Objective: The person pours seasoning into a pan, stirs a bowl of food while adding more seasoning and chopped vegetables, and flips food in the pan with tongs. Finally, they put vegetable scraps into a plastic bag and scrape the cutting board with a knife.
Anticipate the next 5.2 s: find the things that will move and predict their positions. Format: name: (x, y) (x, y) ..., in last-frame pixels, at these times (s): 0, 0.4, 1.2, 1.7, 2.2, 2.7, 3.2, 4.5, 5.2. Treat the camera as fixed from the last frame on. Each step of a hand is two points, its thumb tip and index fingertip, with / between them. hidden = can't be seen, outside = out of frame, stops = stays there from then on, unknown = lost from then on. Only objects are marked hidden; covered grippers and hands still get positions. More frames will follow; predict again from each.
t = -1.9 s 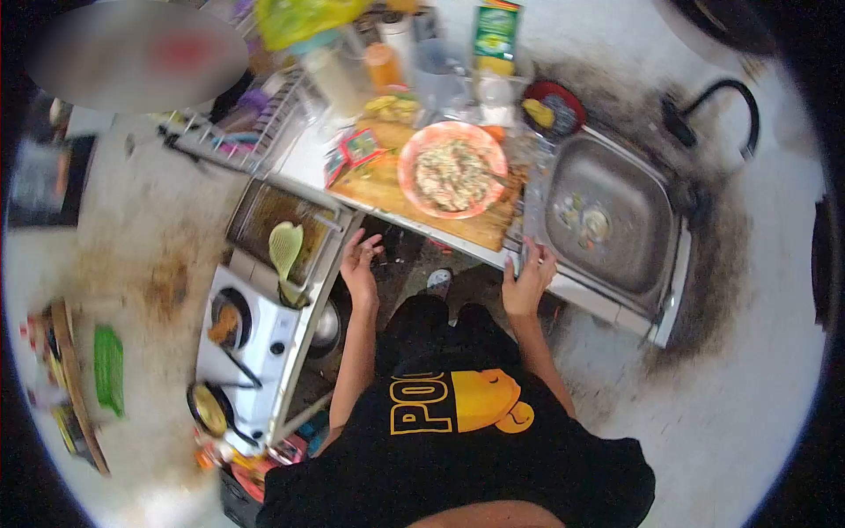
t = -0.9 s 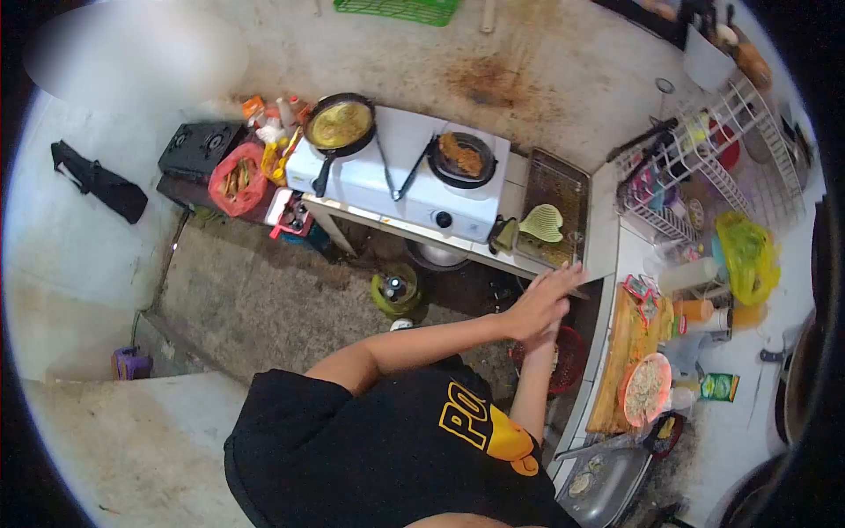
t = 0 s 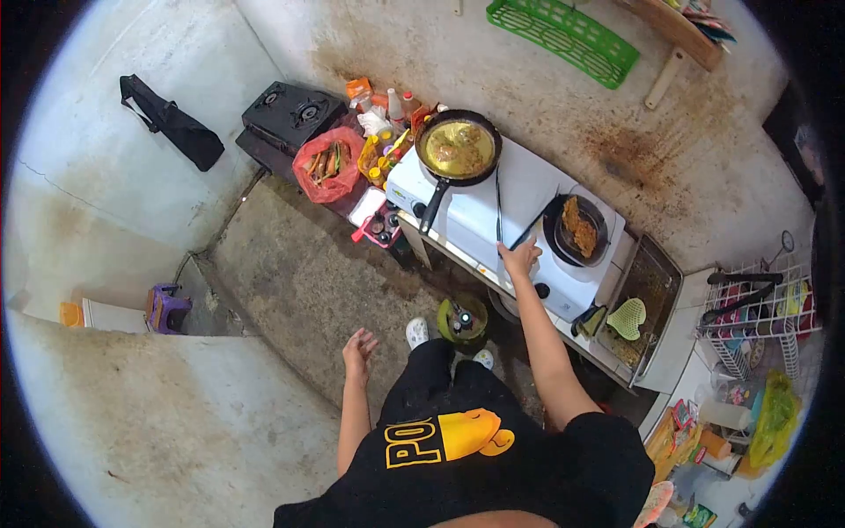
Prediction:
black kitchen tongs: (512, 224) (520, 204) (462, 188) (453, 178) (464, 148) (451, 163) (493, 152) (474, 174) (489, 149)
golden vegetable fritter: hidden (459, 132) (459, 132) (459, 132) (448, 128) (445, 127) (442, 125) (449, 150) (446, 147)
left hand: (356, 333)/(364, 328) (341, 248)/(350, 250) (425, 219)/(435, 229) stops
right hand: (499, 247)/(536, 236) (501, 224)/(529, 214) (460, 179)/(457, 191) (446, 172)/(446, 180) (464, 165)/(474, 161) (449, 166)/(451, 154) (493, 159)/(508, 157) (478, 180)/(481, 164) (492, 153)/(499, 159)

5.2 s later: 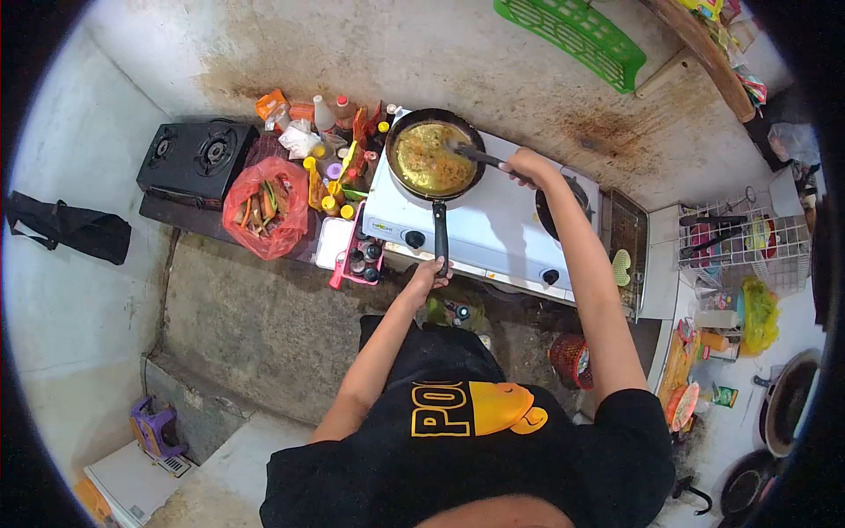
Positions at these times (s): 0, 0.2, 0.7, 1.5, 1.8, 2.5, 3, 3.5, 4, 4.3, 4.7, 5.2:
black kitchen tongs: (490, 160) (487, 161) (484, 139) (483, 153) (481, 152) (479, 161) (478, 168) (474, 199) (481, 200) (486, 191) (482, 187) (514, 187)
golden vegetable fritter: (450, 173) (450, 173) (450, 173) (450, 173) (450, 173) (450, 173) (450, 173) (442, 177) (430, 184) stops
golden vegetable fritter: (444, 140) (446, 141) (452, 117) (448, 143) (451, 141) (464, 158) stops
left hand: (442, 256)/(451, 266) (442, 256)/(451, 266) (442, 255)/(451, 267) (441, 256)/(450, 266) (441, 256)/(450, 266) (441, 255)/(450, 265) (441, 256)/(449, 266) (441, 256)/(449, 266) (421, 260)/(427, 271) (416, 263)/(423, 273) (413, 268)/(423, 270) (397, 266)/(412, 268)
right hand: (504, 169)/(510, 173) (489, 161)/(495, 171) (497, 155)/(501, 155) (498, 164)/(505, 159) (493, 163)/(504, 166) (492, 173)/(494, 180) (490, 177)/(492, 184) (486, 207)/(494, 208) (492, 216)/(497, 217) (494, 208)/(502, 210) (491, 207)/(497, 207) (521, 223)/(530, 214)

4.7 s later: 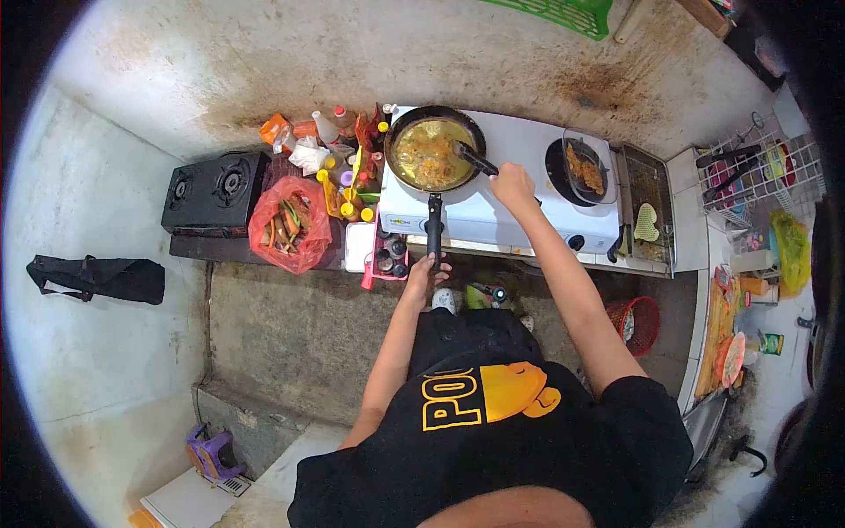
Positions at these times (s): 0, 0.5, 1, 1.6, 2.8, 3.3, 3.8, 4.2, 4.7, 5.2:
black kitchen tongs: (483, 164) (515, 157) (528, 188) (523, 188) (533, 199) stops
left hand: (432, 254)/(443, 254) (417, 256)/(433, 255) (400, 268)/(412, 265) (388, 295)/(399, 291) (569, 281)/(574, 263) (619, 270)/(618, 259) (649, 264)/(663, 274) (655, 270)/(667, 272) (690, 337)/(704, 314) (658, 326)/(652, 299)
right hand: (495, 180)/(502, 180) (528, 191)/(536, 180) (526, 213)/(551, 203) (519, 205)/(555, 193) (547, 274)/(547, 267) (638, 276)/(633, 259) (661, 283)/(670, 266) (676, 305)/(681, 273) (704, 311)/(680, 295) (666, 308)/(657, 283)

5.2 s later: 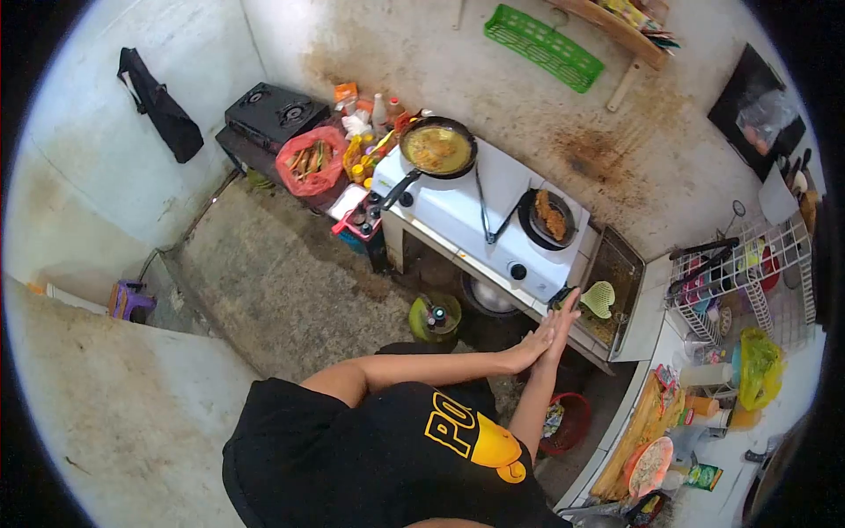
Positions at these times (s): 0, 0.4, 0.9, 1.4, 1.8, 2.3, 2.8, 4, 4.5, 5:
red seasoning sachet: (665, 378) (665, 378) (665, 378) (665, 378) (665, 378) (665, 378) (665, 378) (665, 372) (678, 329) (672, 340)
left hand: (550, 323)/(556, 307) (490, 322)/(506, 299) (480, 338)/(497, 312) (521, 378)/(533, 375) (506, 345)/(504, 354) (612, 409)/(609, 407) (636, 435)/(639, 433) (690, 361)/(690, 360) (698, 327)/(697, 324) (678, 356)/(682, 351)
right hand: (570, 322)/(571, 302) (521, 300)/(524, 279) (510, 313)/(526, 296) (559, 371)/(565, 364) (598, 436)/(592, 430) (624, 491)/(619, 490) (636, 486)/(633, 483) (681, 382)/(691, 377) (672, 382)/(681, 381) (654, 411)/(650, 412)

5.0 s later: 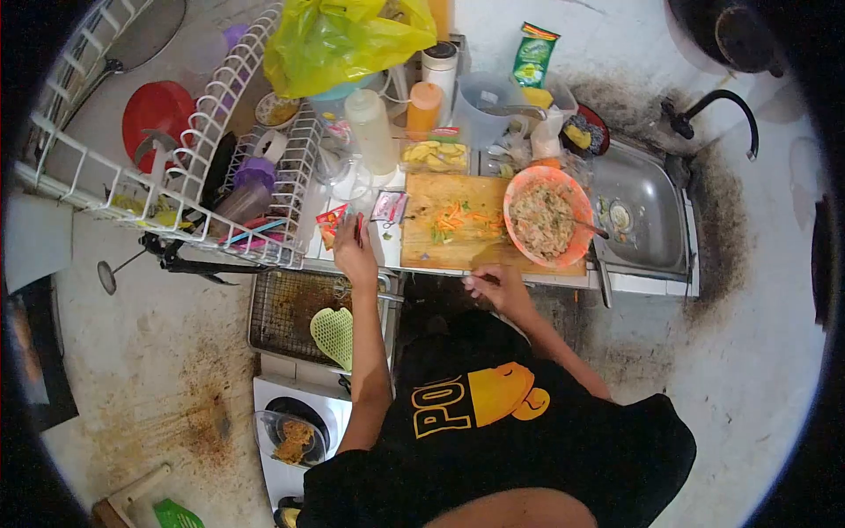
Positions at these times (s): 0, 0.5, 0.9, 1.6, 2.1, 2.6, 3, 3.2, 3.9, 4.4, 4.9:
orange bowl of batter: (548, 216) (548, 216) (549, 218) (368, 365) (367, 405) (374, 433) (381, 452) (392, 484) (414, 488) (388, 462) (391, 457)
clear container of fritters: (292, 438) (292, 438) (292, 438) (292, 438) (292, 438) (292, 438) (292, 438) (292, 438) (283, 442) (264, 463) (268, 426)
left hand: (362, 225)/(351, 216) (377, 250)/(365, 235) (370, 295)/(363, 279) (344, 418)/(335, 387) (374, 445)/(366, 425) (389, 460)/(375, 449) (408, 475)/(397, 464) (421, 498)/(409, 490) (446, 495)/(433, 489) (416, 479)/(403, 473) (419, 473)/(405, 467)
right hand: (472, 282)/(473, 281) (578, 256)/(563, 249) (574, 255)/(568, 235) (404, 357)/(383, 339) (384, 380)/(369, 374) (377, 359)/(381, 361) (348, 400)/(347, 402) (348, 428)/(348, 429) (304, 431)/(294, 425) (247, 441)/(249, 441) (243, 408)/(248, 408)

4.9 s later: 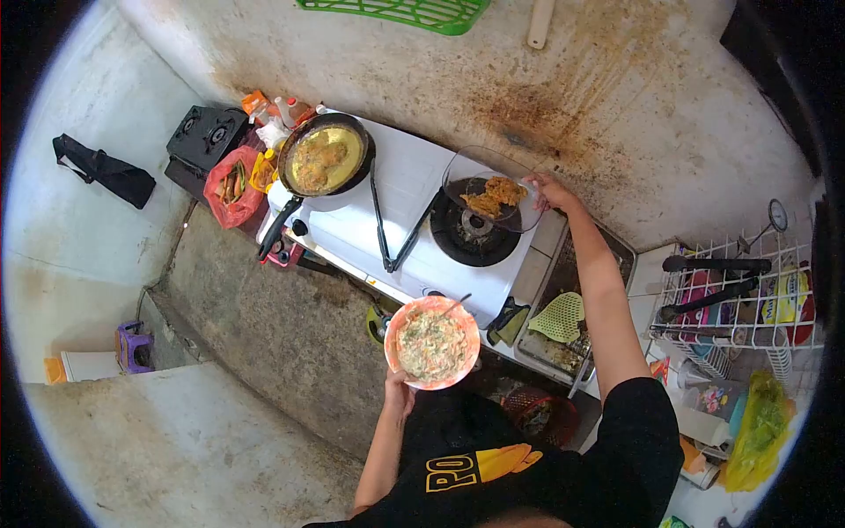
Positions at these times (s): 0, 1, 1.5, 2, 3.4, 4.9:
orange bowl of batter: (432, 342) (456, 257) stops
left hand: (410, 376)/(407, 349) (427, 277)/(428, 268) (429, 299)/(441, 298) (621, 439)/(617, 436) (620, 449)/(630, 446) (502, 445)/(512, 433)
right hand: (531, 179)/(524, 181) (536, 183)/(543, 186) (555, 351)/(554, 352) (600, 509)/(606, 508) outside outside

